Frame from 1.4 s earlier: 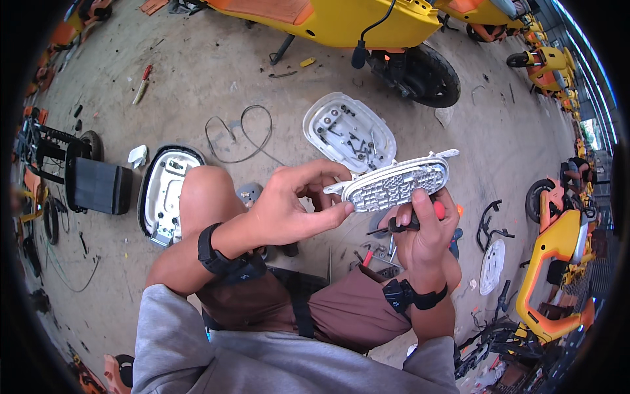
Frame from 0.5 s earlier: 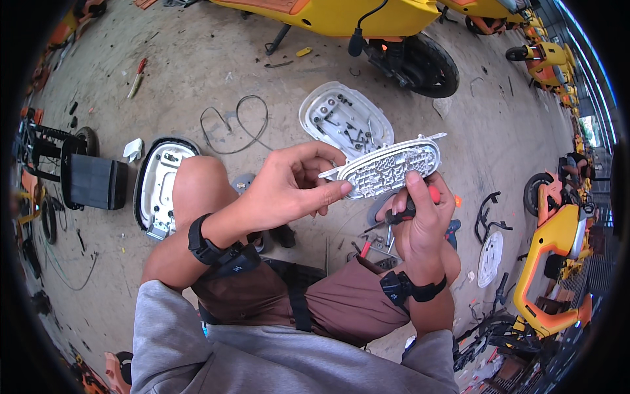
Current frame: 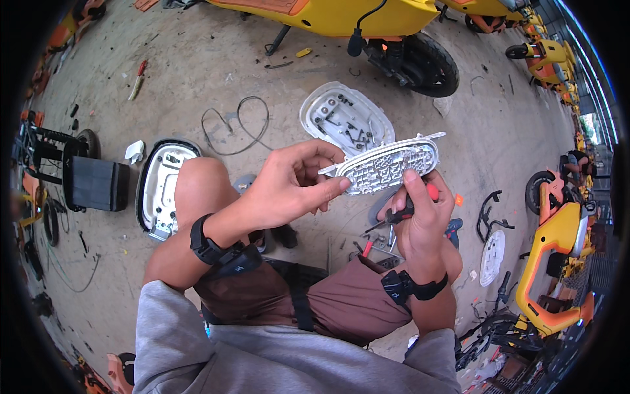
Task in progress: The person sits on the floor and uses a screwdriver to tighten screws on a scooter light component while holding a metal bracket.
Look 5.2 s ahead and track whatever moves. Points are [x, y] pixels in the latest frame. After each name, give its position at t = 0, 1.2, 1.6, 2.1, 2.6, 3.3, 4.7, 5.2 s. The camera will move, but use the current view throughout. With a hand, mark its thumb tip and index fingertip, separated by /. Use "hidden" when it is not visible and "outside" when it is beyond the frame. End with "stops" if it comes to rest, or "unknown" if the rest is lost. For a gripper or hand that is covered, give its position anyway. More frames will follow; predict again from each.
oval chrome scooter light unit: [388, 167] [389, 154] [399, 152] [365, 175] [351, 186] [333, 143] [225, 173] [221, 187]
black and red screwdriver: [402, 214] [392, 214] [406, 207] [405, 198] [391, 204] [410, 208] [369, 147] [357, 178]
left hand: [347, 184]/[345, 165] [337, 177]/[325, 149] [307, 136]/[302, 134] [348, 196]/[353, 152] [341, 202]/[347, 173] [324, 159]/[332, 135] [213, 161]/[224, 151] [220, 176]/[216, 167]
right hand: [410, 172]/[404, 167] [411, 160]/[406, 167] [418, 159]/[412, 164] [372, 188]/[377, 183] [358, 204]/[362, 187] [421, 166]/[414, 145] [372, 126]/[382, 122] [362, 171]/[367, 175]

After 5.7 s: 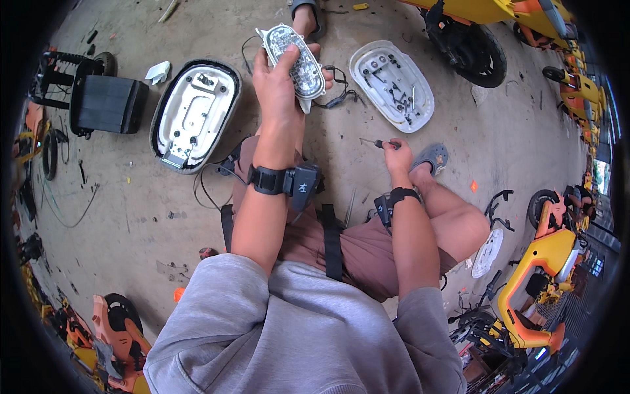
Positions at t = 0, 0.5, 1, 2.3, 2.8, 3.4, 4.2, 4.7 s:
oval chrome scooter light unit: [294, 62] [309, 83] [315, 81] [374, 94] [382, 102] [383, 101] [389, 107] [390, 108]
black and red screwdriver: [381, 144] [384, 145] [384, 148] [459, 144] [455, 146] [460, 147] stops
left hand: [295, 48]/[291, 42] [312, 68]/[301, 58] [318, 67]/[308, 57] [377, 87]/[373, 64] [384, 93]/[382, 69] [396, 102]/[387, 77] [407, 116]/[397, 85] [403, 114]/[398, 84]
right hand: [386, 142]/[394, 140] [387, 142]/[393, 143] [388, 145]/[394, 146] [487, 177]/[491, 163] [486, 175]/[485, 162] [489, 179]/[488, 165] stops

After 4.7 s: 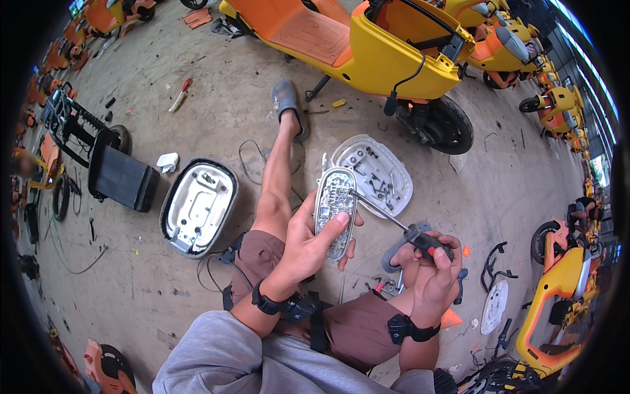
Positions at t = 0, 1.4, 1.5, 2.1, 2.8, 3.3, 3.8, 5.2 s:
left hand: [344, 214]/[343, 189] [344, 210]/[344, 195] [344, 209]/[344, 195] [347, 209]/[344, 196] [349, 212]/[343, 192] [353, 215]/[344, 196] [356, 222]/[349, 200] [354, 216]/[346, 195]
right hand: [440, 250]/[443, 238] [434, 263]/[445, 251] [433, 263]/[444, 252] [432, 263]/[444, 252] [445, 255]/[449, 242] [454, 247]/[449, 242] [459, 232]/[442, 234] [438, 266]/[452, 254]

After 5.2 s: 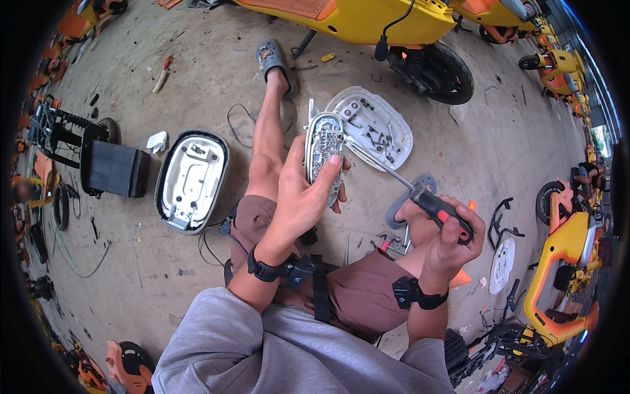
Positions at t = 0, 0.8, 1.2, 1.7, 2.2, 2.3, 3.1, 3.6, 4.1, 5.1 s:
black and red screwdriver: [414, 190] [417, 189] [413, 189] [411, 183] [409, 182] [409, 180] [400, 181] stops
left hand: [348, 166]/[338, 145] [349, 171]/[341, 149] [347, 173]/[341, 150] [342, 174]/[337, 151] [335, 170]/[331, 144] [334, 169]/[331, 143] [332, 169]/[326, 146] stops
right hand: [447, 221]/[462, 207] [453, 214]/[460, 202] [447, 218]/[458, 203] [454, 220]/[471, 193] [451, 203]/[466, 181] [455, 202]/[468, 177] [439, 203]/[461, 175] [432, 201]/[453, 176] [437, 200]/[458, 175] [437, 202]/[453, 179]

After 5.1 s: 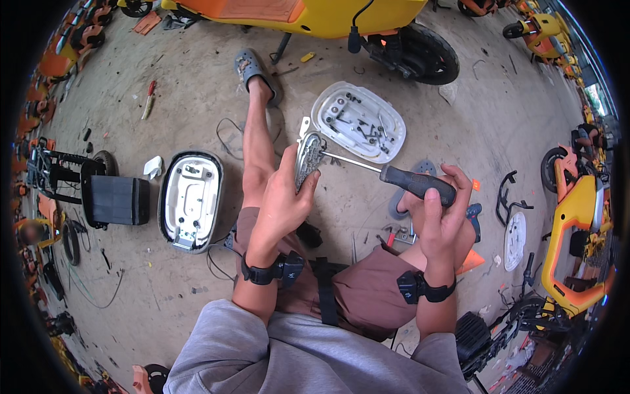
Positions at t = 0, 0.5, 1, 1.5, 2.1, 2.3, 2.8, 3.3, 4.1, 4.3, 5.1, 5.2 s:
oval chrome scooter light unit: [308, 163] [310, 163] [310, 163] [310, 162] [307, 162] [302, 162] [290, 158] [300, 153] [281, 155] [276, 156] [259, 144] [259, 141]
black and red screwdriver: [387, 173] [388, 174] [389, 175] [388, 173] [385, 174] [378, 175] [376, 171] [375, 162] [412, 139] [377, 135] [364, 182] [358, 182]
left hand: [314, 173]/[307, 148] [315, 174]/[308, 149] [318, 173]/[312, 149] [317, 173]/[310, 148] [316, 171]/[312, 147] [309, 168]/[307, 142] [287, 170]/[281, 133] [308, 163]/[297, 136] [274, 147]/[286, 134] [259, 147]/[274, 125] [250, 155]/[254, 126] [251, 155]/[252, 126]
right hand: [430, 192]/[445, 165] [436, 197]/[449, 168] [430, 190]/[443, 166] [434, 189]/[450, 163] [419, 195]/[439, 169] [410, 199]/[424, 177] [403, 194]/[421, 173] [406, 169]/[411, 164] [456, 134]/[453, 132] [391, 118]/[399, 123] [371, 183]/[374, 182] [365, 184]/[369, 181]

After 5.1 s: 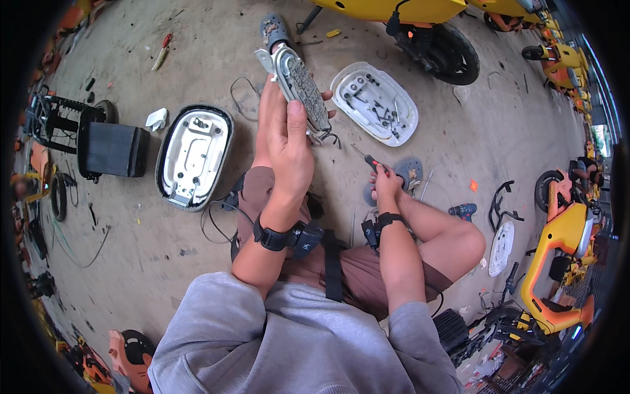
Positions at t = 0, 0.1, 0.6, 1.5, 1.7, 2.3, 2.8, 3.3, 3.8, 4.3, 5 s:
oval chrome scooter light unit: [300, 94] [300, 91] [300, 91] [308, 97] [321, 96] [336, 97] [344, 98] [345, 97] [350, 100] [353, 101] [359, 104]
black and red screwdriver: [371, 162] [365, 161] [368, 160] [428, 141] [429, 162] [421, 173] [425, 175] [422, 177] [422, 179] [424, 175] [423, 163]
left hand: [293, 101]/[296, 76] [293, 101]/[293, 76] [295, 102]/[288, 76] [291, 99]/[313, 85] [301, 97]/[328, 84] [313, 99]/[343, 85] [354, 141]/[355, 89] [360, 138]/[357, 89] [358, 145]/[362, 91] [358, 150]/[365, 95] [372, 143]/[372, 95]
right hand: [378, 163]/[380, 164] [372, 163]/[375, 162] [373, 165]/[378, 163] [473, 153]/[455, 151] [483, 177]/[459, 165] [471, 197]/[455, 176] [478, 200]/[460, 178] [475, 206]/[459, 182] [482, 199]/[460, 182] [486, 184]/[457, 176] [472, 171]/[447, 174]

